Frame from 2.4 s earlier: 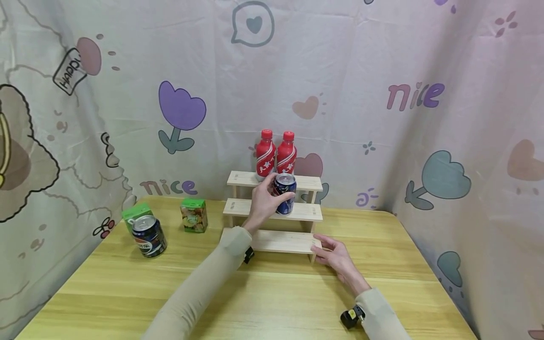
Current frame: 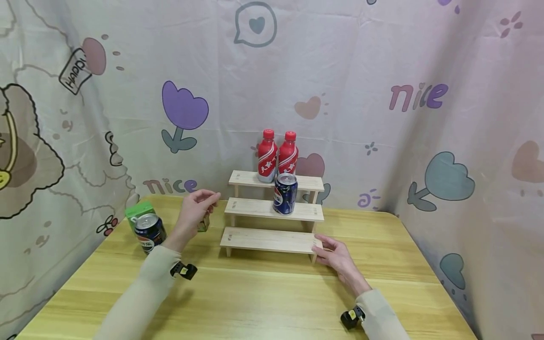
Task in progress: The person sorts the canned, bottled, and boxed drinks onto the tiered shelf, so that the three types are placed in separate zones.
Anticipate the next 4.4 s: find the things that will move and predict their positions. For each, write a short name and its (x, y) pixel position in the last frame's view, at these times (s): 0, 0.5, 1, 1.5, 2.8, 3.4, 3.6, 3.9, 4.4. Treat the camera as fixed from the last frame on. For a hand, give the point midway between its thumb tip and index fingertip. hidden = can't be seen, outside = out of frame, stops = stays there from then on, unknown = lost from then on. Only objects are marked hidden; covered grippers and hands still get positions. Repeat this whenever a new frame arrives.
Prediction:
blue Pepsi can: (151, 233) (151, 233) (151, 233) (151, 233) (152, 233) (162, 223) (168, 220) (177, 214) (194, 208)
left hand: (212, 196) (193, 196) (172, 200) (152, 207) (143, 227) (152, 215) (159, 209) (169, 202) (183, 197)

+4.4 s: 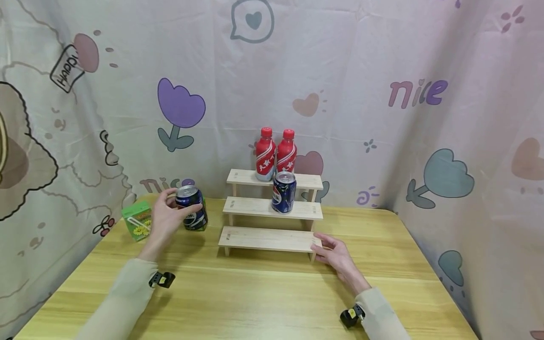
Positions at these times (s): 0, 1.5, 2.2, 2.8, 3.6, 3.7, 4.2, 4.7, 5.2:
blue Pepsi can: (191, 208) (241, 192) (252, 191) (260, 191) stops
left hand: (180, 197) (234, 182) (246, 181) (256, 182) (246, 179) (241, 179) (222, 186) (199, 191) (185, 196)

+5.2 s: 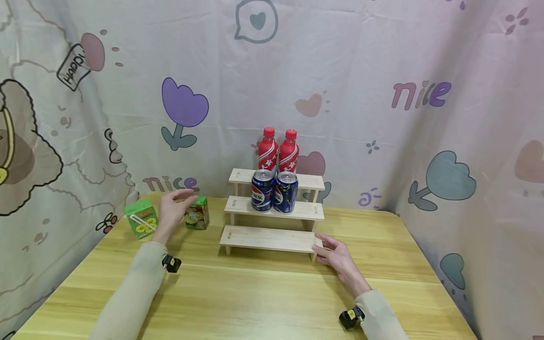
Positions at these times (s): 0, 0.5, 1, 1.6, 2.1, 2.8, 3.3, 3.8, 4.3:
green and brown drink carton: (196, 213) (197, 213) (196, 214) (200, 217) (206, 217) (227, 221) (241, 223) (256, 224) (270, 226)
left hand: (187, 194) (189, 199) (188, 205) (192, 206) (199, 206) (220, 210) (235, 212) (251, 214) (265, 216)

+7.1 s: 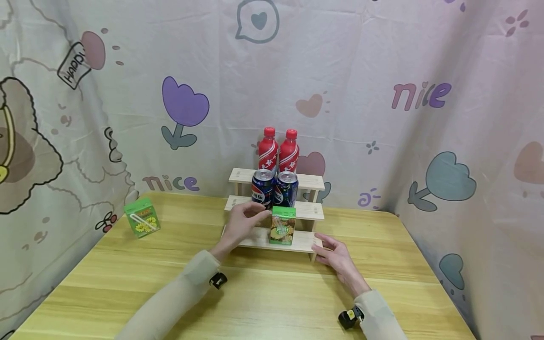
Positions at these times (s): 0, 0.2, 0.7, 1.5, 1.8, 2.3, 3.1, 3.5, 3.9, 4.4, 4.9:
green drink carton with yellow flowers: (143, 217) (143, 217) (143, 217) (143, 217) (143, 217) (143, 217) (146, 218) (155, 218) (179, 213) (198, 211) (212, 212)
left hand: (262, 213) (251, 209) (226, 206) (182, 203) (161, 202) (128, 206) (132, 209) (142, 208) (166, 204) (186, 201) (202, 201)

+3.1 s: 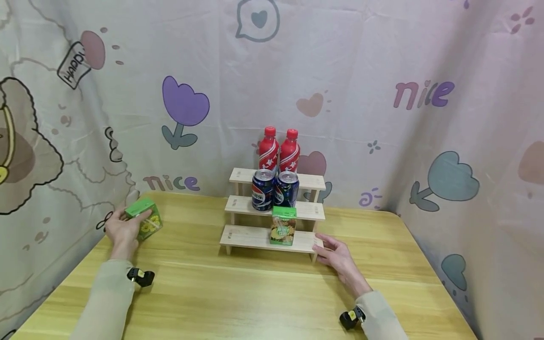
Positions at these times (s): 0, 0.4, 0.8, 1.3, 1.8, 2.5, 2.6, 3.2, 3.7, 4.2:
green drink carton with yellow flowers: (145, 218) (154, 218) (178, 213) (197, 211) (212, 213) (233, 220) (236, 220) (249, 223) (256, 224) hidden
left hand: (132, 209) (142, 208) (166, 204) (186, 201) (202, 201) (226, 209) (229, 210) (244, 212) (252, 213) unknown

